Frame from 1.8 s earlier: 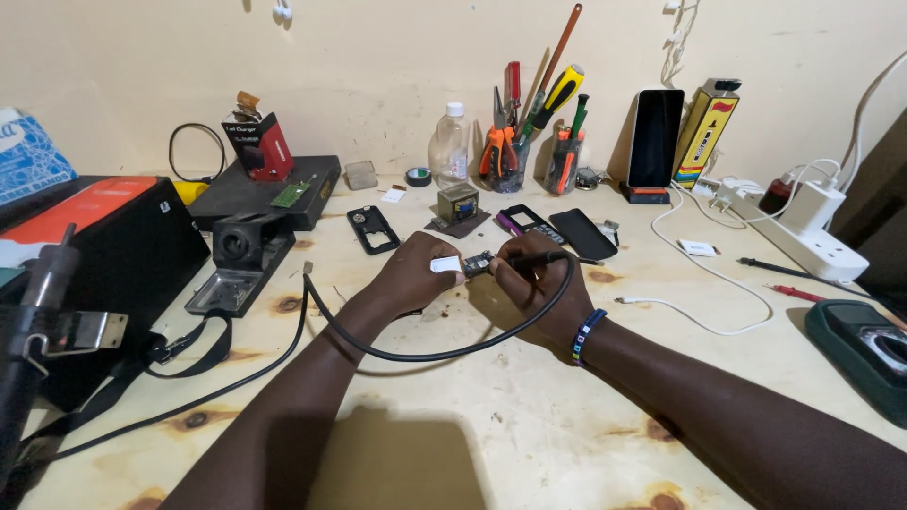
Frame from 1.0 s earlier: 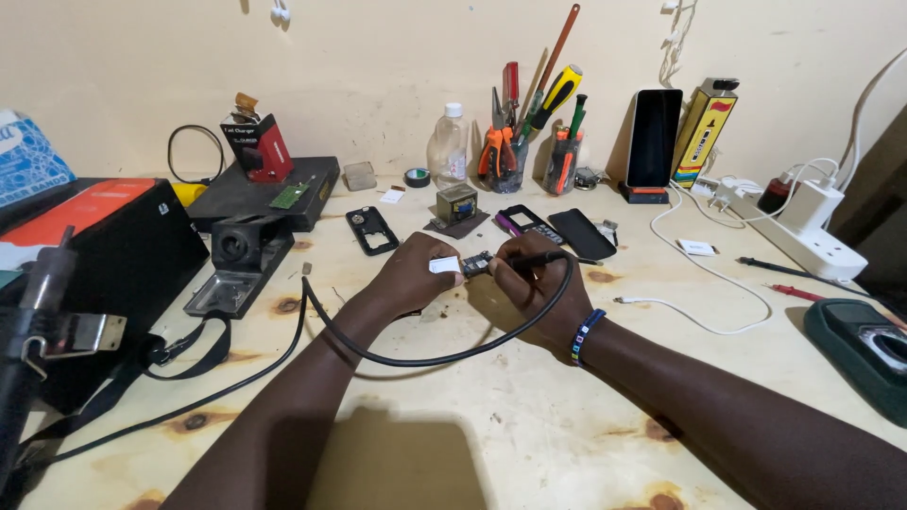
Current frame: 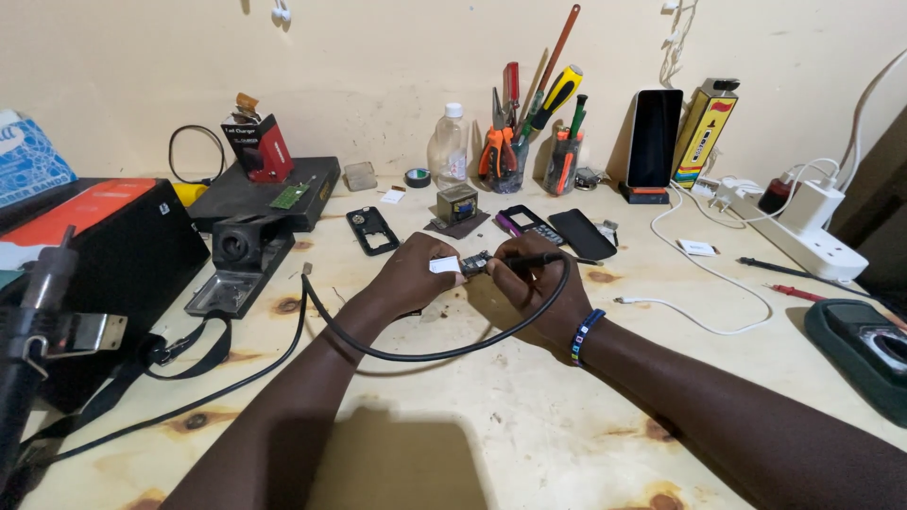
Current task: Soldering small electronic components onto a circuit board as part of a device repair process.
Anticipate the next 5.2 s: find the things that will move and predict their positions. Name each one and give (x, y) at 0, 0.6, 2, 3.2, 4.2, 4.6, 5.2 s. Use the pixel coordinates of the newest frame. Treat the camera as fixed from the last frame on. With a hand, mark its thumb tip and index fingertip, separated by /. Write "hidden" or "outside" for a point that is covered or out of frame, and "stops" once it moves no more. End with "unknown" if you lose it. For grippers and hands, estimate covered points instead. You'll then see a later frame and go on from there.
black corded soldering iron: (527, 261) (525, 250) (490, 241) (503, 226) (525, 224) (520, 225) (519, 229)
small blue phone circuit board: (472, 264) (474, 263) (468, 267) (483, 268) (491, 260) (487, 256) (463, 244)
left hand: (460, 274)/(459, 255) (457, 268)/(458, 254) (427, 257)/(434, 236) (447, 248)/(453, 243) (484, 266)/(489, 260) (485, 259)/(488, 257) (462, 248)/(462, 246)
right hand: (490, 259)/(497, 259) (501, 244)/(508, 240) (482, 280)/(476, 225) (492, 273)/(486, 221) (499, 248)/(503, 213) (502, 245)/(500, 218) (512, 232)/(509, 228)

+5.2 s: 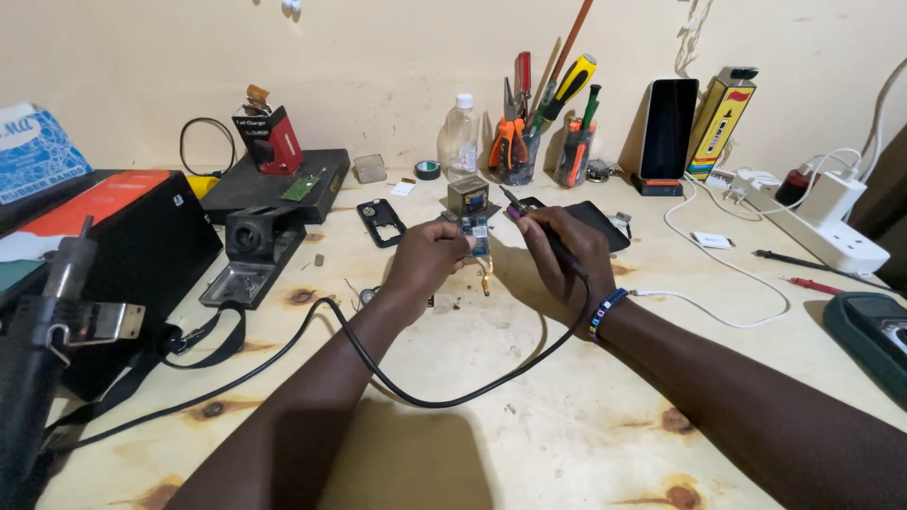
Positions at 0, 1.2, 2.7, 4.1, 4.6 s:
black corded soldering iron: (533, 221) (526, 253) (525, 241) stops
small blue phone circuit board: (475, 237) (443, 246) stops
left hand: (473, 240)/(474, 239) (438, 247)/(441, 222) stops
right hand: (526, 224)/(522, 220) (498, 249)/(504, 249) (498, 244)/(502, 239) stops

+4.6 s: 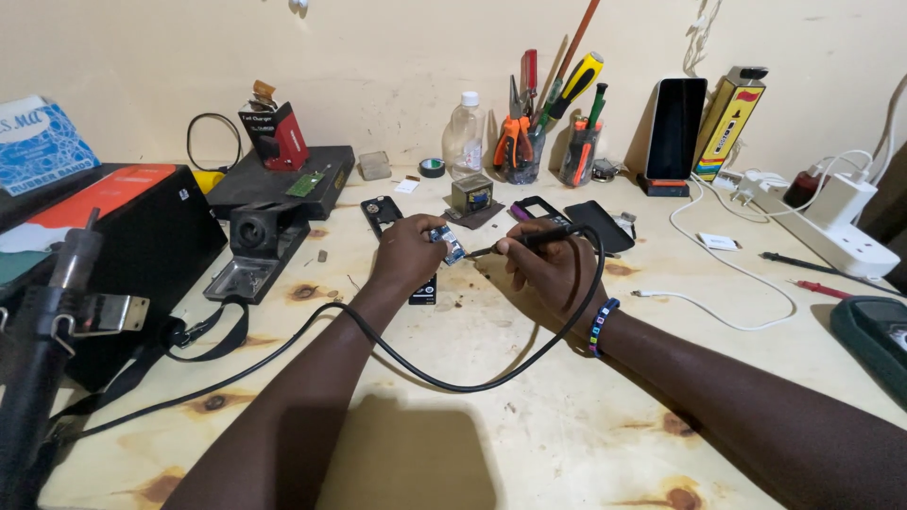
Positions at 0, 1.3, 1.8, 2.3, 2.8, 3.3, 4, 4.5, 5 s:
black corded soldering iron: (530, 241) (529, 240) (529, 241) (530, 241) (529, 240) (532, 239) (532, 239) (528, 194) (539, 191)
right hand: (503, 240)/(507, 238) (502, 240)/(506, 239) (503, 243)/(506, 238) (504, 243)/(506, 240) (506, 238)/(507, 237) (507, 238)/(506, 238) (511, 236)/(510, 236) (510, 190)/(508, 206) (517, 194)/(517, 206)

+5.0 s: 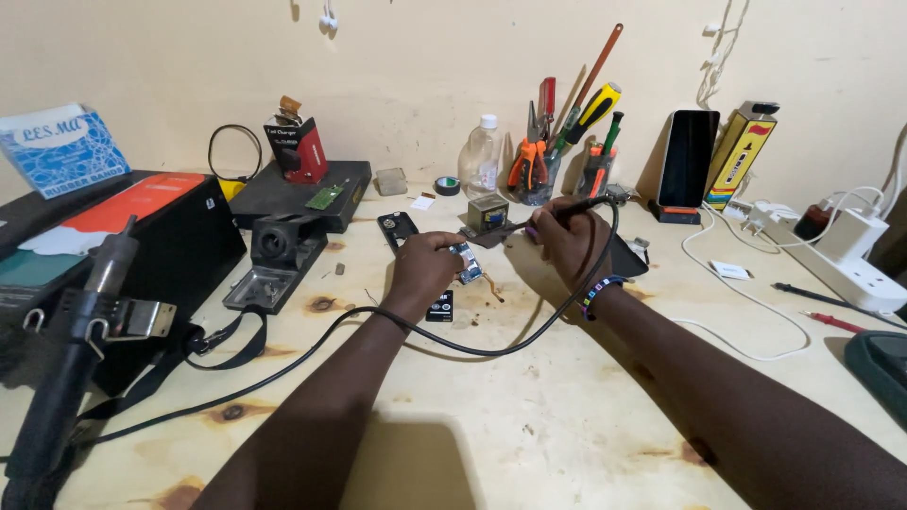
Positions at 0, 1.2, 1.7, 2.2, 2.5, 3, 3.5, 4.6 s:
black corded soldering iron: (558, 214) (563, 215) (548, 253) (542, 253) stops
right hand: (536, 216)/(536, 228) (545, 213)/(542, 226) (532, 249)/(531, 252) (525, 250)/(525, 253) stops

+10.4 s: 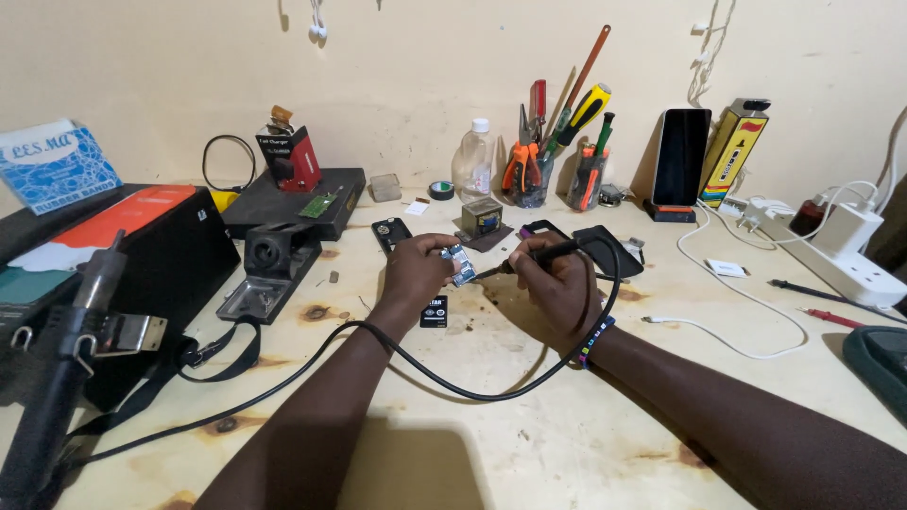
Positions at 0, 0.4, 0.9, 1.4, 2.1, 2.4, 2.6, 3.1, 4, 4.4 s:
black corded soldering iron: (534, 258) (535, 259) (534, 257) (533, 257) (535, 258) (535, 257) (536, 257) (544, 229) (541, 244) (531, 255)
right hand: (518, 250)/(515, 255) (518, 245)/(514, 249) (518, 248)/(515, 251) (517, 250)/(515, 254) (518, 247)/(517, 250) (519, 246)/(518, 251) (519, 245)/(517, 248) (526, 224)/(526, 229) (521, 238)/(522, 243) (514, 245)/(514, 252)

